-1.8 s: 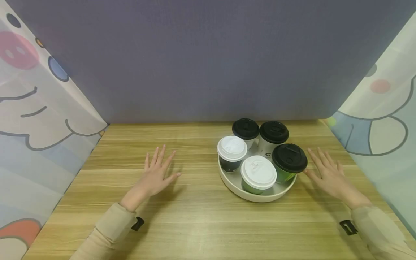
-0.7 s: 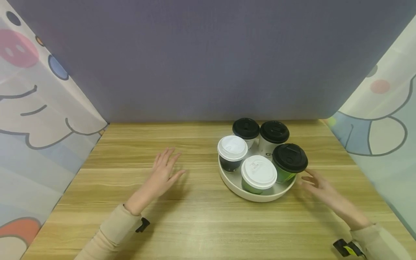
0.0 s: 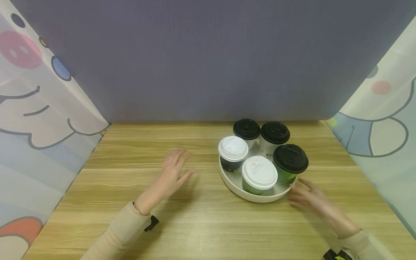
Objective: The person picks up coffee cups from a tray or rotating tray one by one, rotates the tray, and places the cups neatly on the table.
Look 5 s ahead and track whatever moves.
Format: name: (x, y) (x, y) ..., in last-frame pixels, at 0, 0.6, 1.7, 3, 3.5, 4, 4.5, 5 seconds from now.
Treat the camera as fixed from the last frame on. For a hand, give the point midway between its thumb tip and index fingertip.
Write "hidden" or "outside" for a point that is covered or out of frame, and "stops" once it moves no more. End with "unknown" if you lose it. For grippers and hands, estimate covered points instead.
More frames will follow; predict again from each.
black cup with white lid: (233, 155) (233, 155) (233, 155) (234, 154) (234, 153) (229, 139) (207, 130) (189, 130)
left hand: (190, 163) (202, 161) (232, 150) (241, 155) (241, 154) (235, 141) (210, 129) (190, 127)

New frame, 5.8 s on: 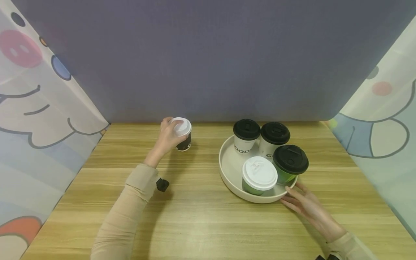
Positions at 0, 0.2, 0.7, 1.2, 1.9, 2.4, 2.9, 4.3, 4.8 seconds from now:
left hand: (182, 130) (182, 130) (182, 131) (182, 131) (182, 130) (191, 135) (210, 156) (242, 194) (239, 192)
right hand: (295, 187) (295, 186) (294, 187) (294, 187) (295, 187) (296, 186) (302, 183) unknown

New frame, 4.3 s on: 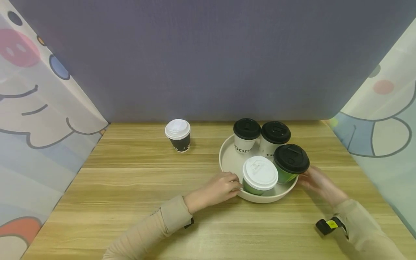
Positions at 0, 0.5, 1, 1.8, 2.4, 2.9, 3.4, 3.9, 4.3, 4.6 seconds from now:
left hand: (243, 194) (240, 193) (230, 184) (223, 175) (225, 180) (224, 177) (222, 174) (217, 165) (222, 153) (232, 154)

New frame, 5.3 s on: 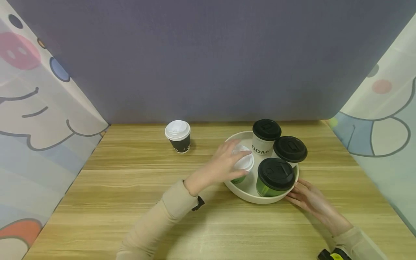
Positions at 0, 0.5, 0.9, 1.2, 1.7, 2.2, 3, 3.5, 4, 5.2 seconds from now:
green cup with white lid: (238, 164) (238, 164) (237, 165) (238, 165) (236, 153) (223, 138) (208, 133) (206, 136) stops
left hand: (251, 165) (252, 167) (250, 167) (251, 166) (248, 154) (233, 136) (217, 128) (214, 130) stops

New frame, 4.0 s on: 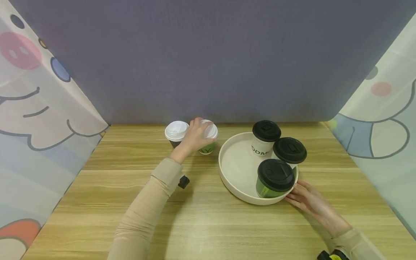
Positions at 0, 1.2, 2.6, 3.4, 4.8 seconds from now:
left hand: (213, 132) (213, 132) (235, 171) (246, 196) (234, 190)
right hand: (296, 184) (296, 184) (302, 177) (302, 171) (301, 181)

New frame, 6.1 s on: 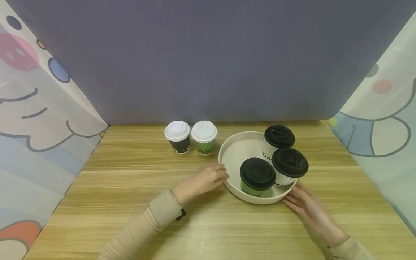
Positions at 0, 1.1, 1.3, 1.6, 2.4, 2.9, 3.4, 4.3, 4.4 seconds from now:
left hand: (227, 183) (241, 197) (240, 196) (239, 193) (228, 183) (226, 178) (223, 171) (243, 162) (245, 164)
right hand: (295, 185) (301, 170) unknown

